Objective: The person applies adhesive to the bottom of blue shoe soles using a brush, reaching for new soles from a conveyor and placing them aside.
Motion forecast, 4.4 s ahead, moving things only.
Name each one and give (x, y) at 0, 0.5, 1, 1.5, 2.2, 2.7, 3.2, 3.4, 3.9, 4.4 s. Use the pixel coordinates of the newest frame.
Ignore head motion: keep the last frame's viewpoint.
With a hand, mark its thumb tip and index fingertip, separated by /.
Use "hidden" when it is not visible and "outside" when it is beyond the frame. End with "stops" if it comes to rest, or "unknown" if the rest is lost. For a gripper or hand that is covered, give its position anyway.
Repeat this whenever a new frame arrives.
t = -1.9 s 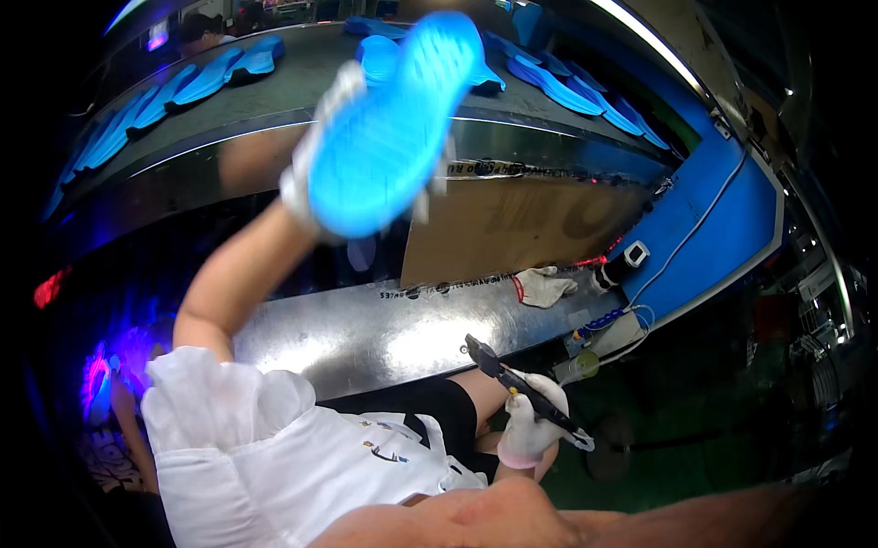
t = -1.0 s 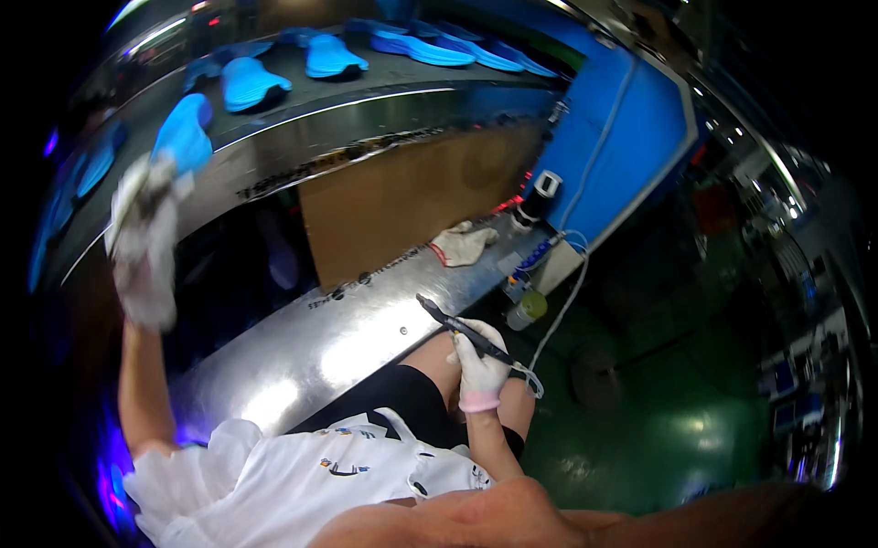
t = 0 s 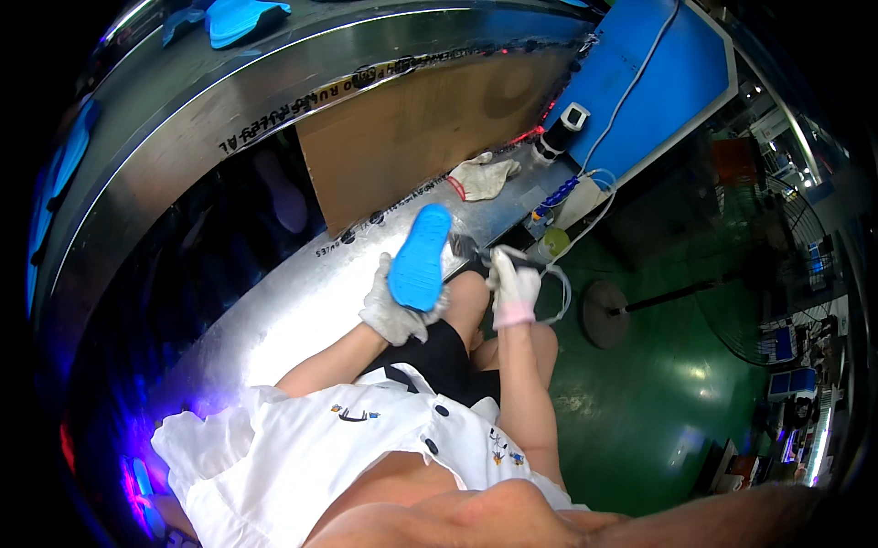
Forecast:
black glue brush with tube: (497, 258) (478, 258) (442, 300) (429, 319) (441, 337) (434, 349) (459, 326) (483, 305) (505, 315) (455, 302)
blue shoe sole: (421, 258) (451, 258) (428, 239) (429, 230) (449, 273) (436, 269) (425, 252) (423, 236) (382, 222) (392, 229)
left hand: (382, 255)/(439, 274) (383, 264)/(448, 269) (365, 255)/(445, 258) (362, 224)/(438, 226) (428, 218)/(446, 239) (407, 222)/(436, 221) (406, 199)/(434, 206) (383, 177)/(417, 192) (287, 156)/(347, 181) (335, 168)/(377, 208)
right hand: (495, 250)/(494, 248) (454, 261)/(463, 254) (438, 297)/(446, 281) (425, 314)/(432, 299) (434, 333)/(430, 319) (440, 343)/(435, 328) (456, 336)/(455, 318) (472, 327)/(477, 313) (488, 321)/(508, 313) (464, 306)/(463, 296)

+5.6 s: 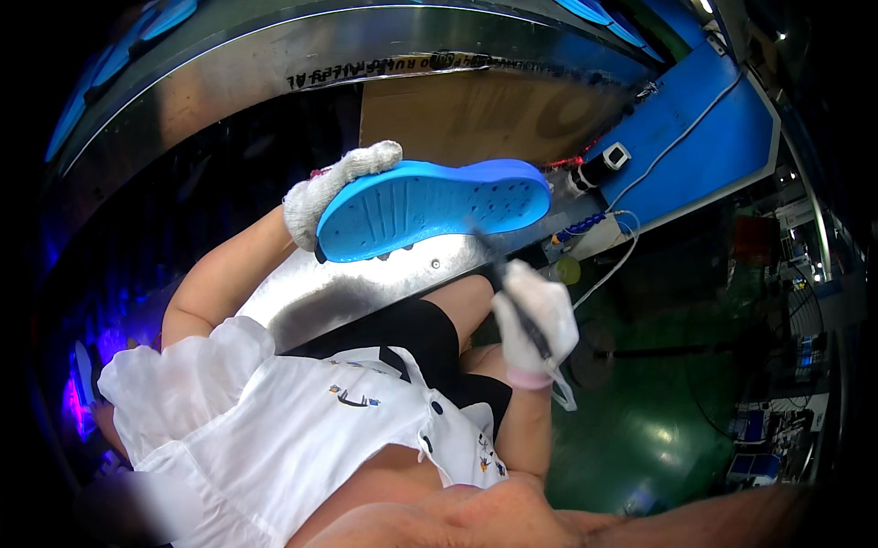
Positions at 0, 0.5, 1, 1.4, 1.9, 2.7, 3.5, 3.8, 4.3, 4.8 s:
black glue brush with tube: (516, 299) (557, 202) (495, 248) (522, 249) (515, 251) (538, 261) (506, 244) (500, 255) (443, 302) (452, 293)
blue shoe sole: (432, 208) (453, 245) (444, 232) outside outside outside outside outside outside hidden
blue shoe sole: (165, 19) (165, 19) (165, 19) (165, 19) (167, 5) (414, 208) (459, 255) (454, 240) (467, 223) (479, 228)
left hand: (392, 141)/(426, 185) (423, 219)/(475, 273) (386, 182)/(450, 244) (349, 17)/(398, 35) (184, 12)/outside (408, 298)/(406, 291) (421, 232)/(470, 258) (415, 230)/(463, 247) (424, 213)/(486, 239) (453, 189)/(499, 227)
right hand: (497, 296)/(506, 277) (556, 226)/(569, 207) (519, 259)/(516, 234) (546, 260)/(536, 239) (540, 261)/(530, 248) (539, 266)/(546, 259) (490, 240)/(498, 238) (472, 257)/(482, 251) (449, 288)/(459, 278) (454, 311)/(453, 297)

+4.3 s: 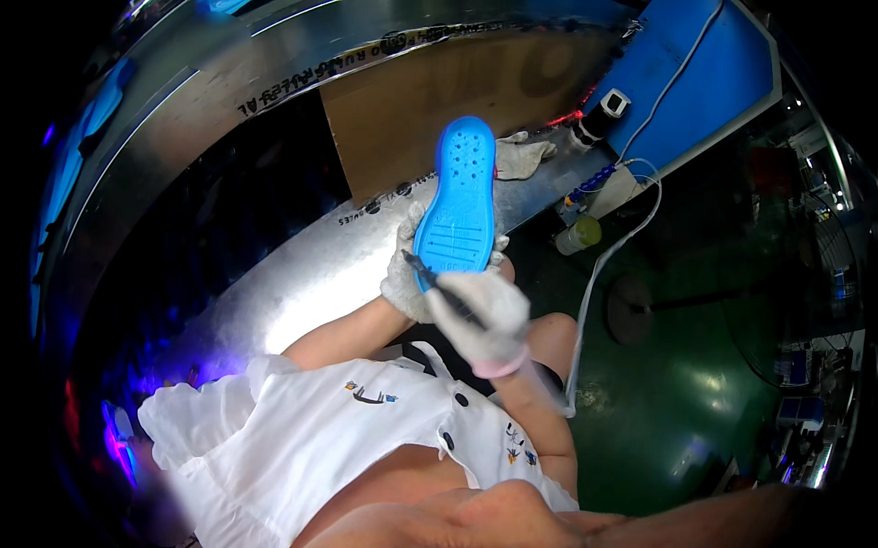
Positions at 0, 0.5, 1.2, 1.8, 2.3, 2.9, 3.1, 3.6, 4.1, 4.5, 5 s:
black glue brush with tube: (447, 293) (456, 282) (463, 254) (482, 270) (496, 280) (499, 289) (508, 306) (512, 318) (495, 317) (569, 276) (580, 244)
blue shoe sole: (458, 205) (473, 208) (474, 220) (467, 230) (457, 229) (459, 234) (456, 234) (443, 239) (447, 224) (457, 211) (471, 242)
left hand: (413, 204)/(486, 216) (438, 173)/(497, 201) (453, 176)/(452, 195) (445, 171)/(453, 223) (435, 165)/(449, 217) (451, 178)/(469, 214) (447, 179)/(469, 205) (416, 184)/(439, 196) (414, 171)/(438, 193) (430, 192)/(468, 207) (460, 248)/(480, 225)
right hand: (452, 277)/(459, 266) (463, 300)/(458, 286) (445, 265)/(449, 249) (465, 278)/(472, 265) (482, 280)/(485, 279) (493, 298)/(500, 280) (497, 308)/(502, 289) (505, 316)/(509, 300) (488, 318)/(488, 303) (559, 276)/(570, 262) (577, 242)/(586, 228)

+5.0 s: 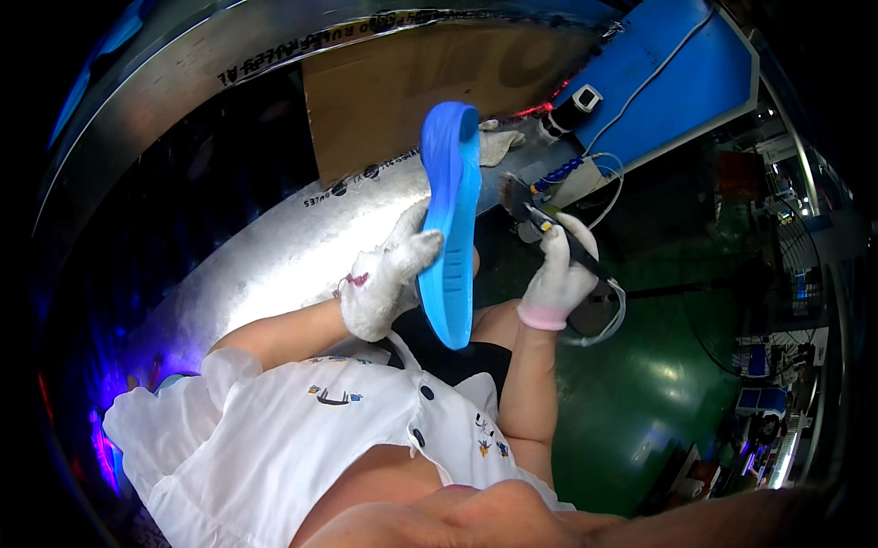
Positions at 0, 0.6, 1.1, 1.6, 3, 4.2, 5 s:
black glue brush with tube: (553, 230) (506, 253) (514, 248) (499, 251) (430, 246) (439, 274) (463, 258)
blue shoe sole: (450, 223) (431, 209) hidden hidden hidden hidden hidden
blue shoe sole: hidden hidden hidden hidden (413, 207) (435, 216) (453, 221)
left hand: (442, 228)/(455, 208) (418, 220)/(446, 210) unknown
right hand: (550, 227)/(559, 215) (517, 251)/(521, 238) (513, 256)/(519, 240) (490, 249)/(496, 237) (420, 238)/(429, 228) (429, 268)/(438, 257) (435, 276)/(442, 253)

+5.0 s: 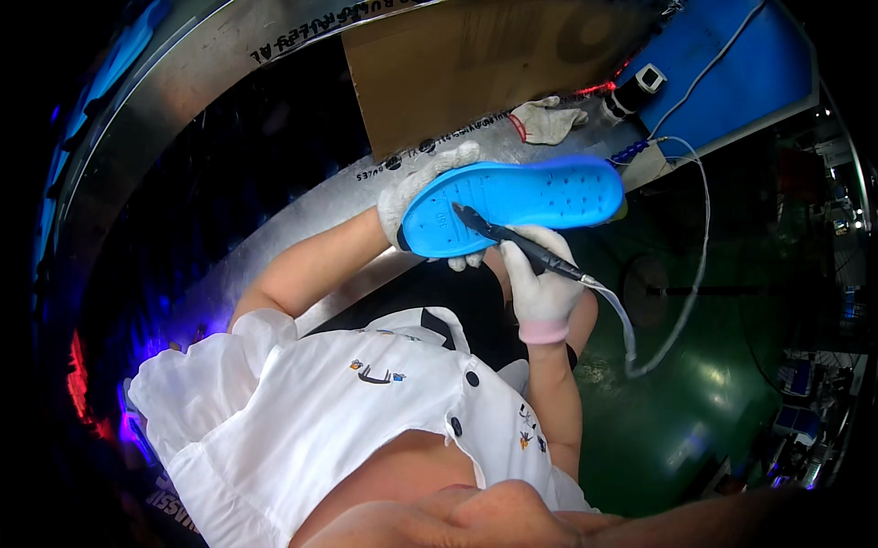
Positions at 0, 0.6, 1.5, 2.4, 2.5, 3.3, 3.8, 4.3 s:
black glue brush with tube: (519, 242) (495, 270) (513, 303) (533, 263) (537, 251) (546, 226) (572, 232) (554, 229)
blue shoe sole: (510, 203) (509, 224) (484, 189) outside outside hidden hidden hidden
blue shoe sole: hidden hidden hidden hidden hidden (362, 154) (445, 207) (454, 183)
left hand: (469, 148)/(517, 207) (496, 171)/(511, 196) (466, 102)/(498, 131) outside outside unknown
right hand: (488, 259)/(496, 236) (481, 279)/(484, 260) (504, 301)/(503, 286) (510, 273)/(521, 252) (515, 259)/(526, 239) (530, 228)/(539, 215) (564, 229)/(572, 221) (550, 230)/(554, 222)

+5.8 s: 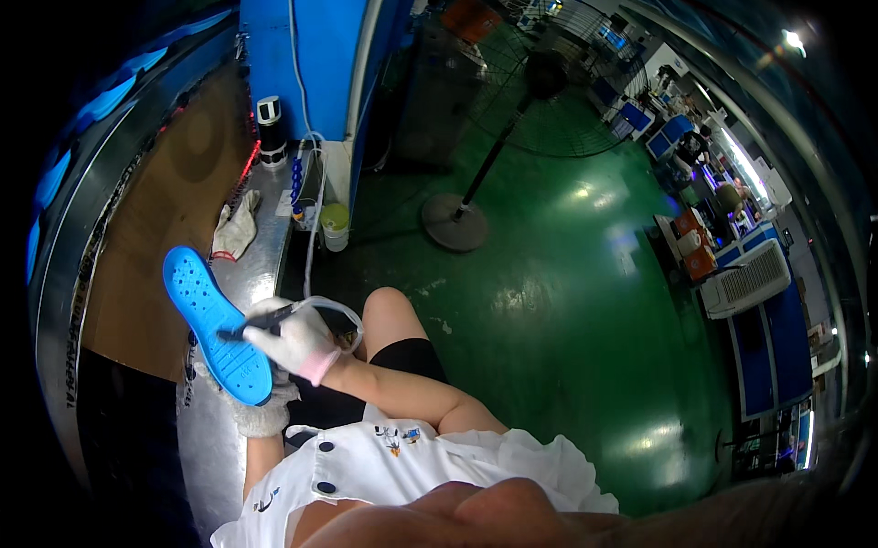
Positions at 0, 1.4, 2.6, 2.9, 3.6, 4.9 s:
black glue brush with tube: (261, 322) (264, 384) (274, 369) (277, 354) (285, 392) (267, 357)
blue shoe sole: (215, 325) (256, 346) (230, 349) (235, 338) (221, 359) hidden
left hand: (205, 365)/(240, 331) (193, 336)/(234, 339) (197, 320)/(231, 325) (193, 327)/(218, 325) (186, 351)/(201, 328) unknown
right hand: (247, 337)/(249, 325) (255, 405)/(246, 394) (278, 379)/(264, 367) (280, 365)/(265, 353) (286, 395)/(268, 387) (270, 371)/(257, 354)

